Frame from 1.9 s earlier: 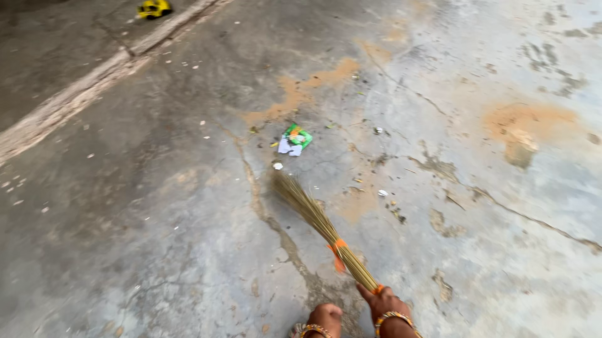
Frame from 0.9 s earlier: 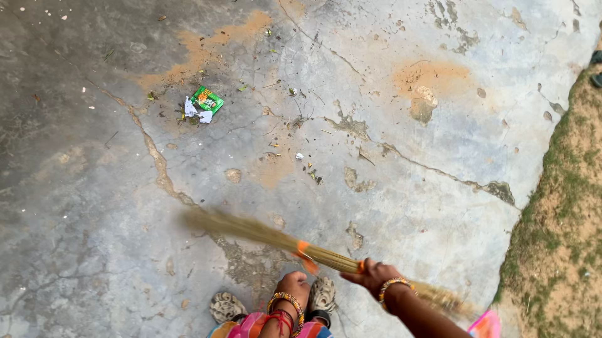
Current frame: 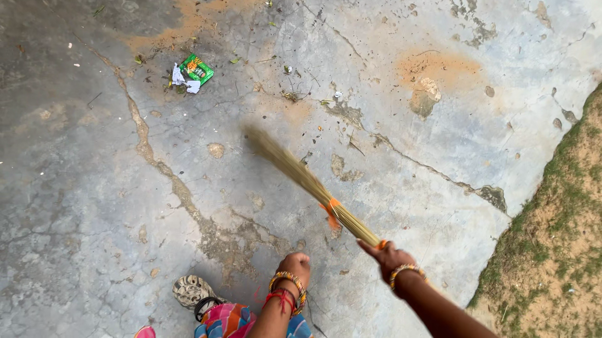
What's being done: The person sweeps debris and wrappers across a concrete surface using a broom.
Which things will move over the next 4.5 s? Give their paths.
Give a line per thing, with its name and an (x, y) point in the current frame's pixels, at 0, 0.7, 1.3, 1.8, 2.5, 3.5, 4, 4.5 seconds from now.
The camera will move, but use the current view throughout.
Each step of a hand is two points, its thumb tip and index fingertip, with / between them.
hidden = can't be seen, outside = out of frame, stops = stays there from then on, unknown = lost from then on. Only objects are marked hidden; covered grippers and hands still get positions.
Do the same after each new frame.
straw broom with orange ties: (332, 206) (314, 197) (262, 215) (190, 213) (143, 208) (165, 170) (179, 166) (198, 159)
green snack wrapper: (197, 69) (197, 69) (197, 69) (197, 69) (197, 69) (197, 69) (214, 26) (220, 30)
white paper scrap: (178, 76) (178, 76) (178, 76) (178, 76) (178, 76) (178, 76) (142, 22) (133, 20)
white paper scrap: (193, 86) (193, 86) (193, 86) (193, 86) (193, 86) (193, 86) (169, 51) (164, 48)
small crumpled white wad: hidden hidden hidden hidden (150, 84) (150, 84) (276, 66) (290, 74)
left hand: (305, 262)/(307, 260) (286, 276)/(287, 275) (262, 272)/(264, 273) (216, 250)/(218, 266) (195, 250)/(193, 255) (179, 214)/(182, 219) (209, 205)/(209, 210) (230, 205)/(228, 206)
right hand: (388, 259)/(361, 242) (355, 257)/(335, 231) (309, 267)/(287, 244) (247, 271)/(228, 250) (185, 273)/(176, 250) (178, 223)/(181, 199) (207, 219)/(202, 194) (233, 224)/(233, 213)

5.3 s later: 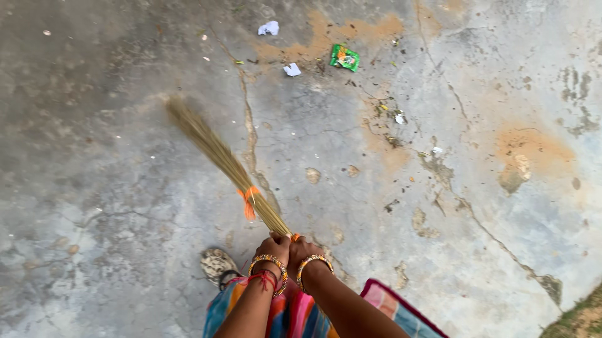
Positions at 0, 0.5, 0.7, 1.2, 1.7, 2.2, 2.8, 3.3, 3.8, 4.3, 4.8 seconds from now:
straw broom with orange ties: (250, 193) (252, 183) (191, 202) (218, 176) (240, 163) (250, 157) (248, 137) (184, 153) (115, 132) (155, 111) (79, 113)
left hand: (288, 236)/(280, 247) (251, 238)/(247, 247) (233, 240)/(230, 248) (228, 228)/(227, 242) (220, 224)/(217, 238) (232, 210)/(231, 227) (248, 191)/(243, 203) (212, 201)/(210, 211) (149, 192)/(147, 204) (142, 158)/(142, 172) (117, 160)/(117, 172)
right hand: (291, 263)/(286, 239) (245, 270)/(255, 246) (238, 270)/(234, 254) (221, 262)/(220, 227) (238, 228)/(241, 199) (237, 226)/(247, 197) (237, 202)/(245, 179) (211, 215)/(215, 204) (144, 206)/(144, 189) (136, 177)/(153, 154) (113, 175)/(113, 155)

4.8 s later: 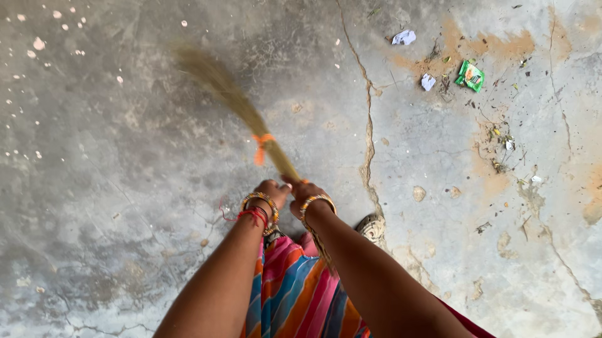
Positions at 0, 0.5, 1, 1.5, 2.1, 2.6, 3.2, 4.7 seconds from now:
straw broom with orange ties: (264, 140) (323, 107) (311, 80) (272, 32) (365, 39) (395, 75) (406, 56) (386, 164)
white paper scrap: (404, 38) (404, 38) (404, 38) (404, 38) (404, 38) (424, 42) (511, 130) (511, 130)
left hand: (290, 186)/(281, 194) (308, 155)/(301, 166) (313, 123)/(307, 126) (308, 84)/(293, 95) (334, 91)/(331, 95) (356, 102)/(357, 104) (384, 101)/(380, 102) (363, 187)/(358, 185)
right hand: (299, 206)/(289, 182) (300, 185)/(313, 162) (306, 131)/(311, 117) (296, 103)/(304, 87) (329, 107)/(347, 86) (367, 122)/(383, 103) (382, 108)/(399, 89) (370, 223)/(378, 199)

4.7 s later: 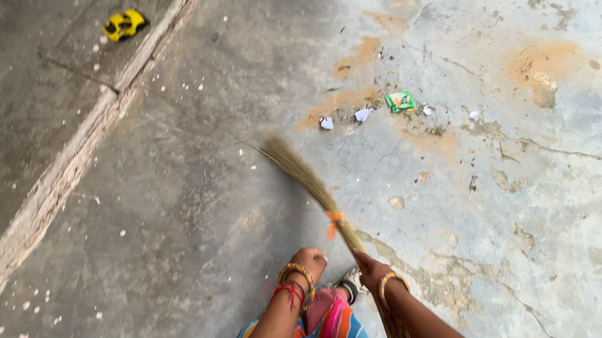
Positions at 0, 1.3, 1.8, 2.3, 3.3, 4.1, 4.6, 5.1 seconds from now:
straw broom with orange ties: (336, 218) (386, 221) (344, 218) (355, 236) (430, 245) (437, 209) (410, 215) (386, 234)
left hand: (326, 259)/(323, 258) (386, 243)/(386, 243) (376, 262)/(376, 262) (363, 286)/(363, 286) (407, 278)/(408, 274) (412, 263)/(411, 264) (440, 264)/(434, 269) (450, 244)/(421, 253)
right hand: (362, 278)/(353, 249) (433, 278)/(410, 254) (392, 284)/(373, 263) (392, 318)/(375, 284) (495, 311)/(461, 277) (475, 280)/(455, 252) (467, 279)/(435, 245) (453, 284)/(433, 259)

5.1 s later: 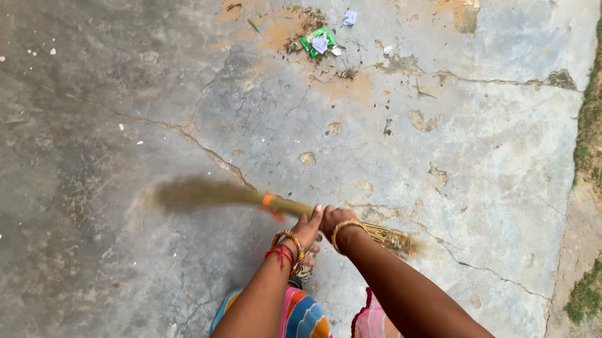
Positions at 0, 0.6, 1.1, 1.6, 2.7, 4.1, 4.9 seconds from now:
straw broom with orange ties: (268, 201) (251, 160) (277, 119) (271, 120) (310, 79) (278, 41) (217, 28)
left hand: (320, 206)/(307, 215) (312, 207)/(306, 225) (271, 181)/(265, 199) (262, 170)/(258, 185) (327, 113)/(318, 129) (246, 90)/(234, 98) (228, 79)/(227, 80)
right hand: (336, 242)/(319, 219) (309, 234)/(285, 201) (289, 196)/(283, 169) (292, 185)/(282, 159) (340, 154)/(326, 127) (262, 118)/(268, 88) (236, 103)/(231, 80)

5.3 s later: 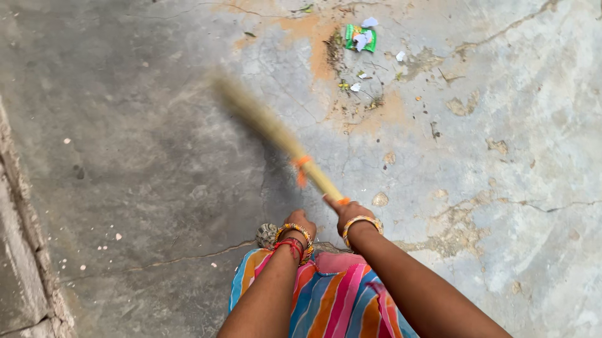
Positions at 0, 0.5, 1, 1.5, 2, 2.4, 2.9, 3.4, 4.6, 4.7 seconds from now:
straw broom with orange ties: (302, 161) (253, 223) (288, 131) (207, 185) (281, 57) (256, 105) (311, 72) (323, 84) (122, 118) (132, 107)
left hand: (309, 224)/(304, 216) (311, 223)/(313, 220) (289, 218)/(293, 215) (258, 209)/(258, 206) (259, 147)/(263, 145) (295, 131)/(294, 131) (316, 130)/(315, 133) (307, 150)/(307, 152) (176, 153)/(187, 139) (174, 137)/(169, 138)
right hand: (345, 225)/(324, 196) (325, 230)/(316, 225) (317, 203)/(303, 173) (266, 207)/(245, 198) (304, 129)/(295, 98) (336, 138)/(298, 125) (357, 138)/(337, 118) (349, 158)/(334, 131) (188, 151)/(194, 133) (183, 146)/(184, 131)

